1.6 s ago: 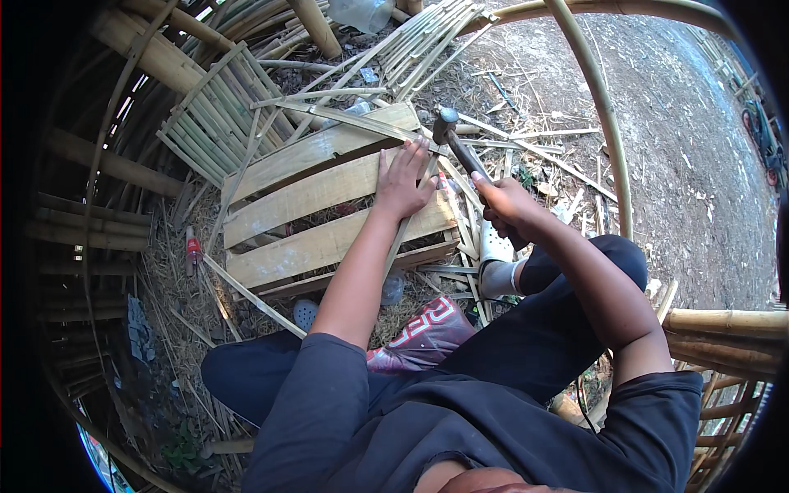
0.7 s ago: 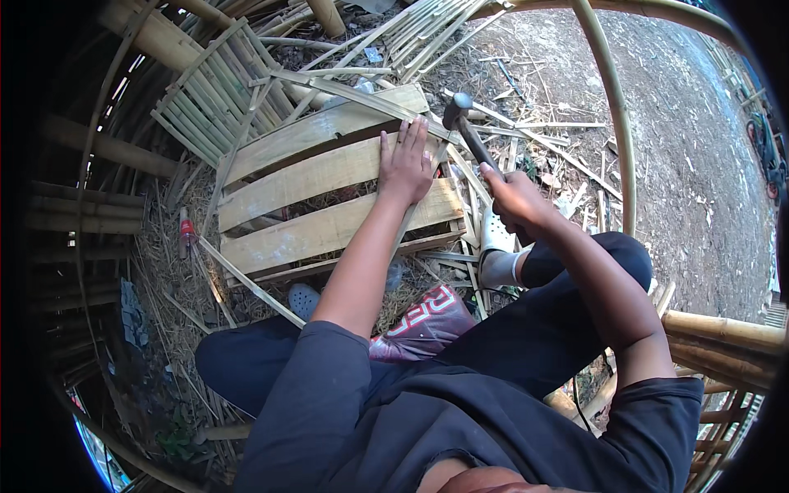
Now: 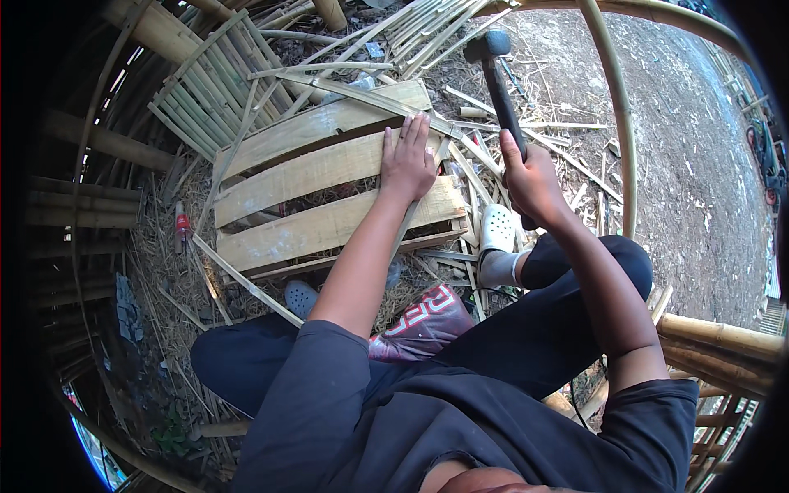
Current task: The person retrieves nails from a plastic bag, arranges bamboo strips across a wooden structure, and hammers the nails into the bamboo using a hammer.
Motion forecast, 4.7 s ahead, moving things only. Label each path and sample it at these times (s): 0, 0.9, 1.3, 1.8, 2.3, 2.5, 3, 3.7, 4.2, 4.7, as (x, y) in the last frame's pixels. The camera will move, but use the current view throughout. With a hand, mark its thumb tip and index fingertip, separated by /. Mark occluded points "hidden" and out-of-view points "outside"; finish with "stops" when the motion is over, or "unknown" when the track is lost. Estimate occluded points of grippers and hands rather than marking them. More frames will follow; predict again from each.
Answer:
hammer with wooden handle: (505, 113) (485, 149) (479, 141) (482, 138) (481, 138) (489, 136) (494, 136) (482, 143) stops
right hand: (502, 135)/(507, 175) (492, 146)/(503, 173) (484, 140)/(499, 167) (482, 139)/(500, 170) (481, 141)/(497, 177) (487, 138)/(500, 173) (489, 136)/(501, 169) (484, 150)/(499, 184) stops

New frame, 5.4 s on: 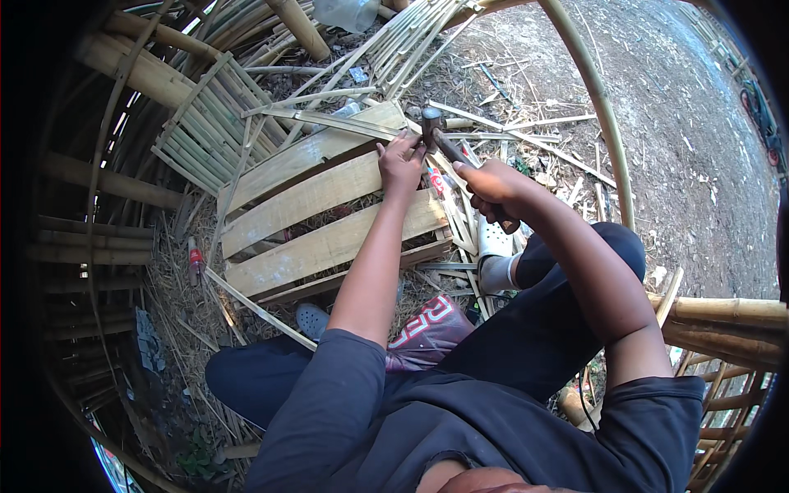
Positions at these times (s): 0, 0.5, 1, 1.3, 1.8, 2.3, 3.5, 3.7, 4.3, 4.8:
hammer with wooden handle: (456, 155) (465, 145) (465, 142) (465, 135) (462, 142) (452, 153) (455, 153) (457, 132) (451, 151) (453, 141)
right hand: (454, 165)/(477, 198) (462, 152)/(481, 186) (465, 152)/(483, 190) (465, 148)/(483, 187) (462, 151)/(482, 190) (455, 152)/(478, 190) (456, 160)/(480, 193) (456, 144)/(480, 181) (452, 160)/(474, 191) (455, 148)/(475, 180)

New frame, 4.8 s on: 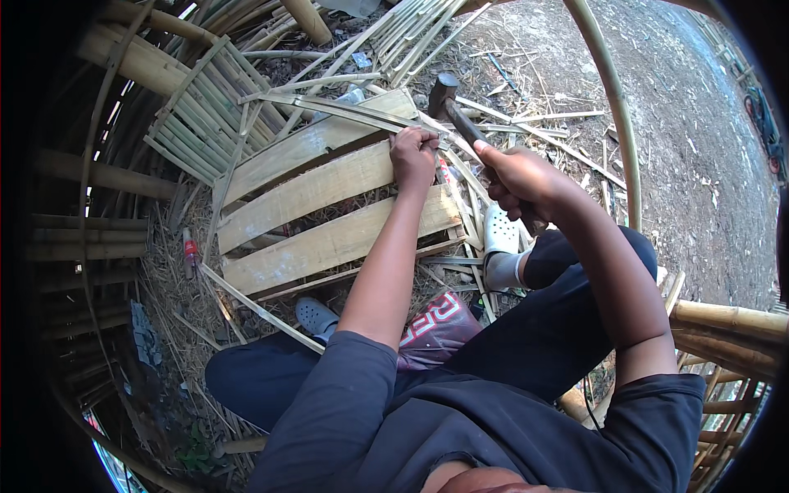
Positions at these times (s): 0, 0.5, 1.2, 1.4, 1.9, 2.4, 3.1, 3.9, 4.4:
hammer with wooden handle: (473, 137) (484, 134) (495, 118) (507, 110) (485, 140) (492, 129) (473, 128) (474, 135) (472, 137)
left hand: (434, 141)/(434, 139) (425, 146)/(424, 127) (431, 153)/(427, 135) (431, 168)/(424, 131) (427, 162)/(421, 129) stops
right hand: (476, 144)/(496, 180) (483, 138)/(497, 172) (487, 136)/(502, 156) (501, 125)/(511, 139) (481, 143)/(509, 172) (488, 133)/(516, 163) (467, 135)/(478, 132) (465, 143)/(502, 158) (465, 145)/(500, 163)

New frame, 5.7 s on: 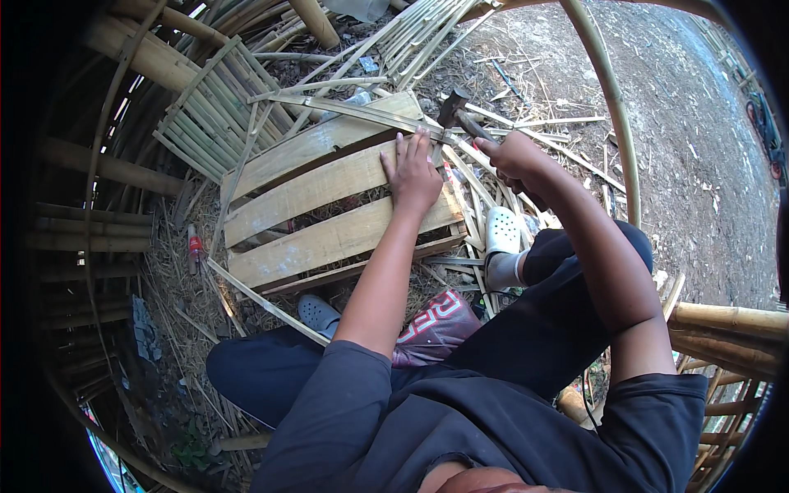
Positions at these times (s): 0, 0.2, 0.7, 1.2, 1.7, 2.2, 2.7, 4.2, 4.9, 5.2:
hammer with wooden handle: (483, 138) (482, 135) (481, 139) (480, 143) (476, 145) (477, 147) (475, 150) (477, 144) (492, 122) (483, 143)
right hand: (474, 142)/(497, 169) (471, 139)/(498, 169) (471, 142)/(501, 173) (469, 145)/(497, 180) (467, 151)/(493, 182) (466, 155)/(490, 186) (467, 162)/(486, 181) (468, 152)/(493, 180) (485, 132)/(502, 165) (476, 149)/(503, 177)

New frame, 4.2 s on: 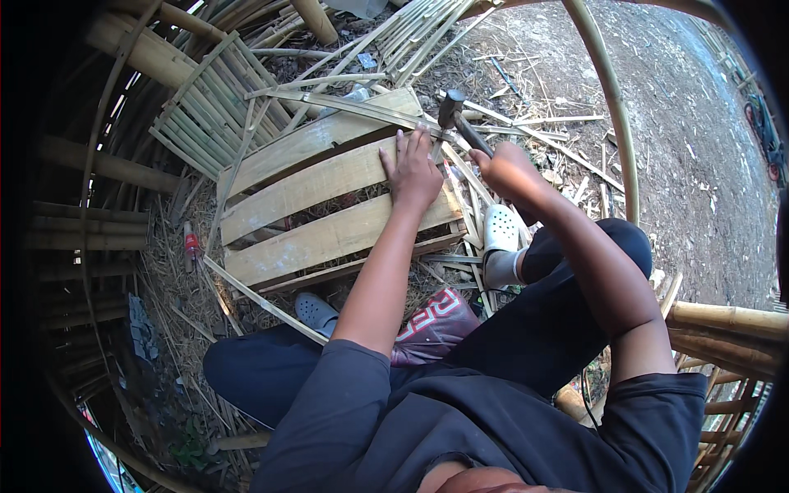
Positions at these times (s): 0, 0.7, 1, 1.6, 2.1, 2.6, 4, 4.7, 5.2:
hammer with wooden handle: (477, 142) (493, 119) (483, 140) (479, 105) (487, 115) (487, 84) (487, 124) (496, 108) (487, 115)
right hand: (468, 149)/(493, 178) (486, 129)/(502, 163) (476, 147)/(502, 175) (471, 112)/(498, 146) (477, 122)/(510, 156) (474, 94)/(499, 131) (477, 121)/(509, 147) (486, 112)/(513, 140) (476, 119)/(506, 147)

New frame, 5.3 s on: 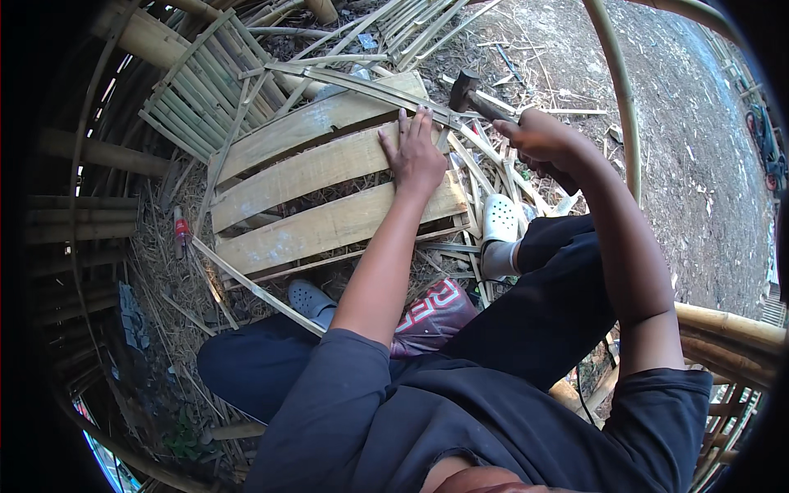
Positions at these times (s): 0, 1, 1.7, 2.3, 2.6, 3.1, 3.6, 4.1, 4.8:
hammer with wooden handle: (499, 118) (498, 111) (498, 129) (490, 145) (512, 134) (488, 150) (480, 117) (372, 167) (344, 186)
left hand: (432, 148)/(427, 114) (431, 144)/(426, 112) (427, 146)/(427, 111) (435, 140)/(426, 112) (435, 140)/(425, 112) (419, 137)/(413, 107) (394, 146)/(397, 121) (299, 260)/(294, 238) (263, 281)/(224, 262)
right hand: (491, 125)/(523, 152) (490, 117)/(520, 151) (496, 140)/(517, 169) (494, 150)/(512, 168) (505, 138)/(526, 176) (490, 165)/(510, 180) (477, 132)/(497, 157) (382, 184)/(401, 181) (406, 150)/(412, 148)

